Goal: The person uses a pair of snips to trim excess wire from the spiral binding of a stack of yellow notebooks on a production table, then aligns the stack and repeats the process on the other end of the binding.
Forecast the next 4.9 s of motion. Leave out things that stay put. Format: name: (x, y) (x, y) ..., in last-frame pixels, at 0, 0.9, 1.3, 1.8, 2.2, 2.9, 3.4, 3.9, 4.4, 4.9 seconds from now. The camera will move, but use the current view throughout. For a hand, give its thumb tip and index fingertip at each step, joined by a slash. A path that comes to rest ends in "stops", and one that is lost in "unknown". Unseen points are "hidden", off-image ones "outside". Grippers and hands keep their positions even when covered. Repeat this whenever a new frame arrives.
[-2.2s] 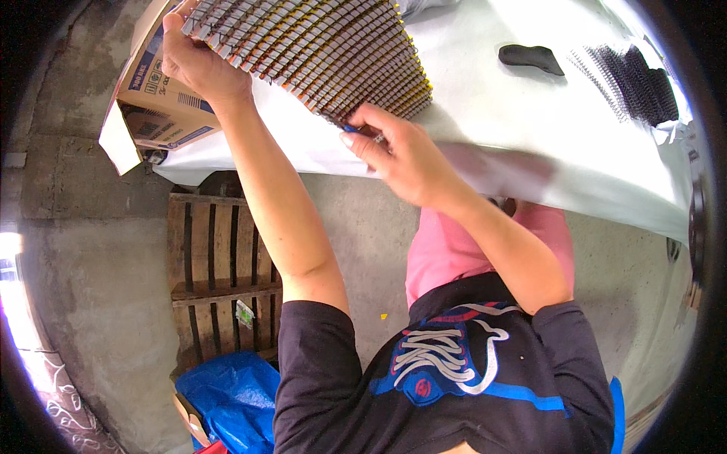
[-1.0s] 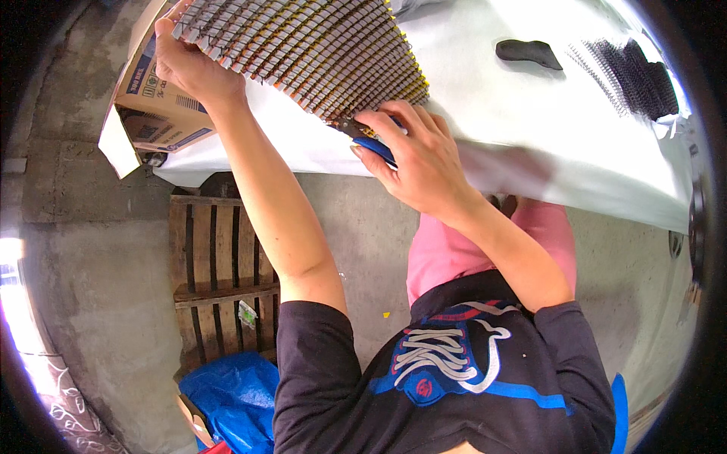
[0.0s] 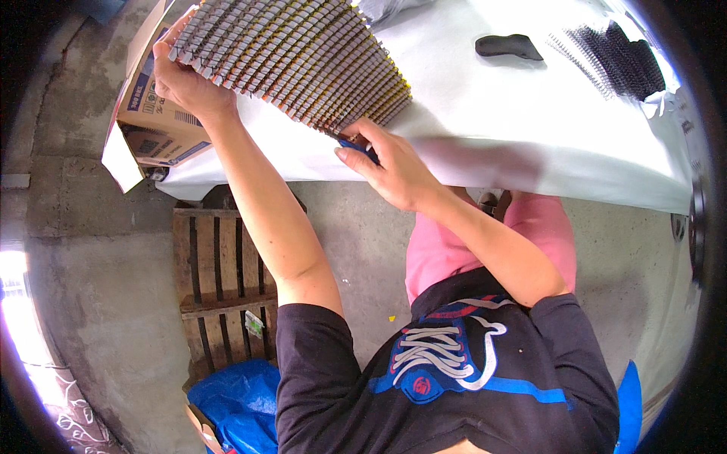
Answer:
stack of yellow spiral notebooks: (298, 62) (297, 68) (297, 68) (296, 71) (295, 72) (297, 72) (289, 75) stops
blue-handled snips: (354, 145) (356, 163) (368, 144) (364, 160) (364, 148) (363, 125) (362, 123) (359, 122) (360, 121) (357, 117)
left hand: (154, 55)/(187, 16) (152, 63)/(184, 25) (154, 59)/(186, 29) (153, 61)/(184, 29) (148, 62)/(178, 24) (150, 61)/(180, 34) (143, 72)/(169, 43) (143, 71)/(169, 38) (142, 70)/(167, 38) (145, 67)/(172, 35)
right hand: (342, 151)/(347, 135) (343, 152)/(343, 157) (363, 153)/(365, 127) (349, 160)/(348, 153) (361, 158)/(362, 131) (363, 143)/(350, 130) (371, 131)/(348, 132) (369, 133)/(347, 128) (366, 132)/(350, 130) (362, 128)/(344, 125)

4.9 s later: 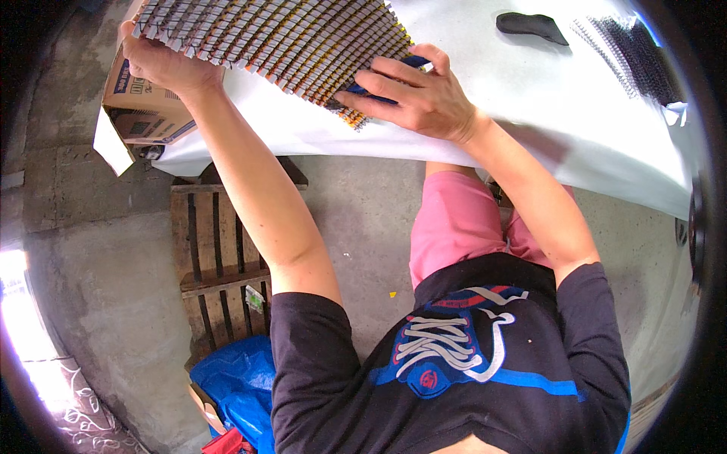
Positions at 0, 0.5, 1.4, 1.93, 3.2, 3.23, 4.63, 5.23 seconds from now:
blue-handled snips: (363, 90) (362, 87) (366, 93) (366, 95) (381, 122) (381, 122) (375, 125) (372, 126)
right hand: (369, 102)/(349, 99) (372, 104)/(342, 100) (372, 114)/(346, 102) (370, 113)/(345, 102) (372, 135)/(367, 105) (374, 135)/(367, 106) (377, 136)/(362, 117) (376, 136)/(360, 115)

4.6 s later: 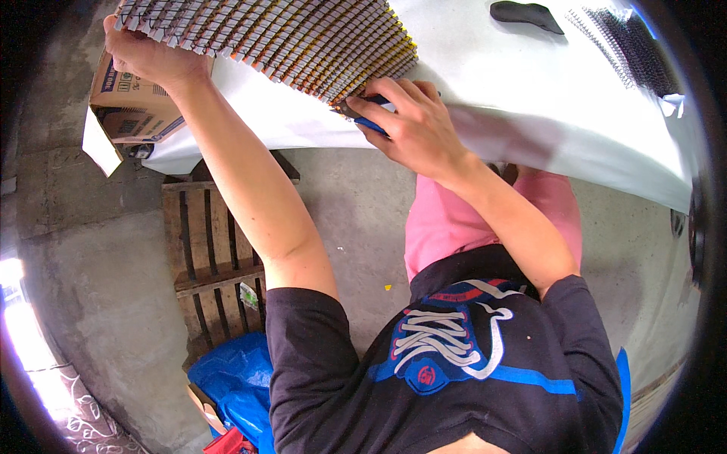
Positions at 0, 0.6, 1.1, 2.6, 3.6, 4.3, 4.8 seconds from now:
stack of yellow spiral notebooks: (282, 40) (283, 43) (284, 43) (287, 49) stops
blue-handled snips: (367, 115) (363, 116) (375, 119) (375, 128) (375, 127) (377, 133) (394, 150)
left hand: (109, 39)/outside (107, 39)/outside (112, 33)/outside (107, 39)/(126, 2) (113, 24)/outside (111, 33)/outside (105, 36)/outside
right hand: (369, 126)/(354, 106) (368, 125)/(352, 104) (369, 129)/(359, 103) (365, 134)/(361, 113) (381, 137)/(369, 120) (381, 144)/(372, 123) (369, 141)/(370, 131)

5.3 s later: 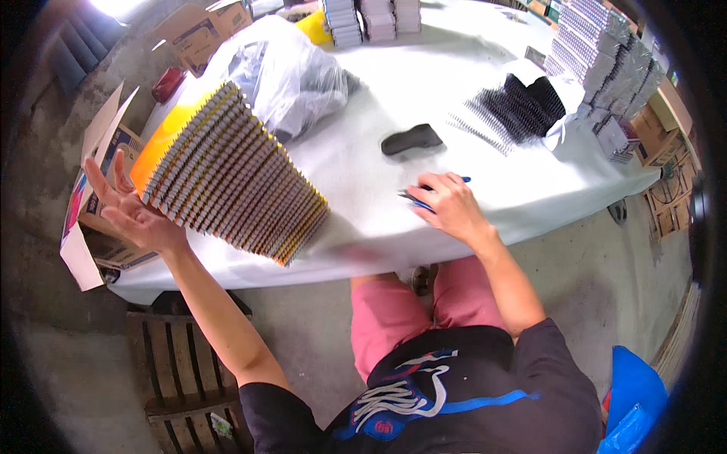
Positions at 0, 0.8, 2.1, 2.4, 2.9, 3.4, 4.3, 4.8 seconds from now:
stack of yellow spiral notebooks: (227, 176) (228, 178) (340, 69) (383, 42) (419, 22) (425, 20) stops
blue-handled snips: (423, 197) (451, 185) stops
left hand: (102, 213)/(92, 161) (279, 270)/(263, 233) (371, 172)/(355, 152) (402, 129)/(375, 108) (430, 94)/(399, 75) (428, 83)/(404, 72) (333, 255)/(336, 248) (348, 223)/(338, 223)
right hand: (414, 211)/(410, 194) (371, 201)/(357, 168) (483, 141)/(478, 131) (479, 142)/(474, 132) (476, 139)/(474, 134) (473, 138)/(472, 135) (439, 227)/(429, 202) (452, 231)/(438, 190)

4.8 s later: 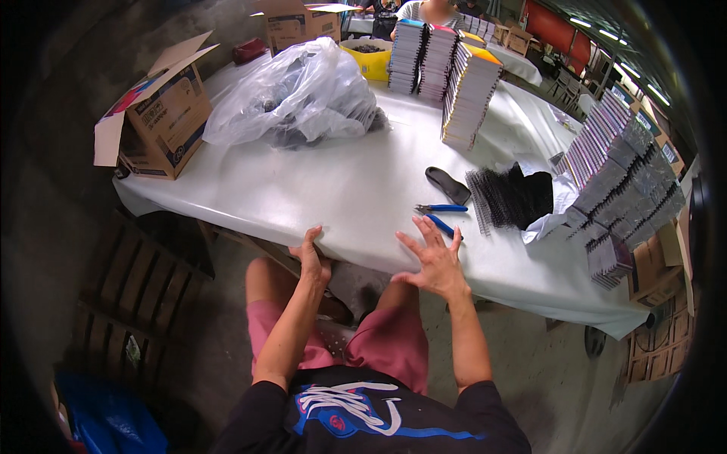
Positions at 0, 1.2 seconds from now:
left hand: (317, 228)/(312, 227) (228, 268)/(234, 272)
right hand: (398, 275)/(401, 234) (240, 248)/(227, 212)

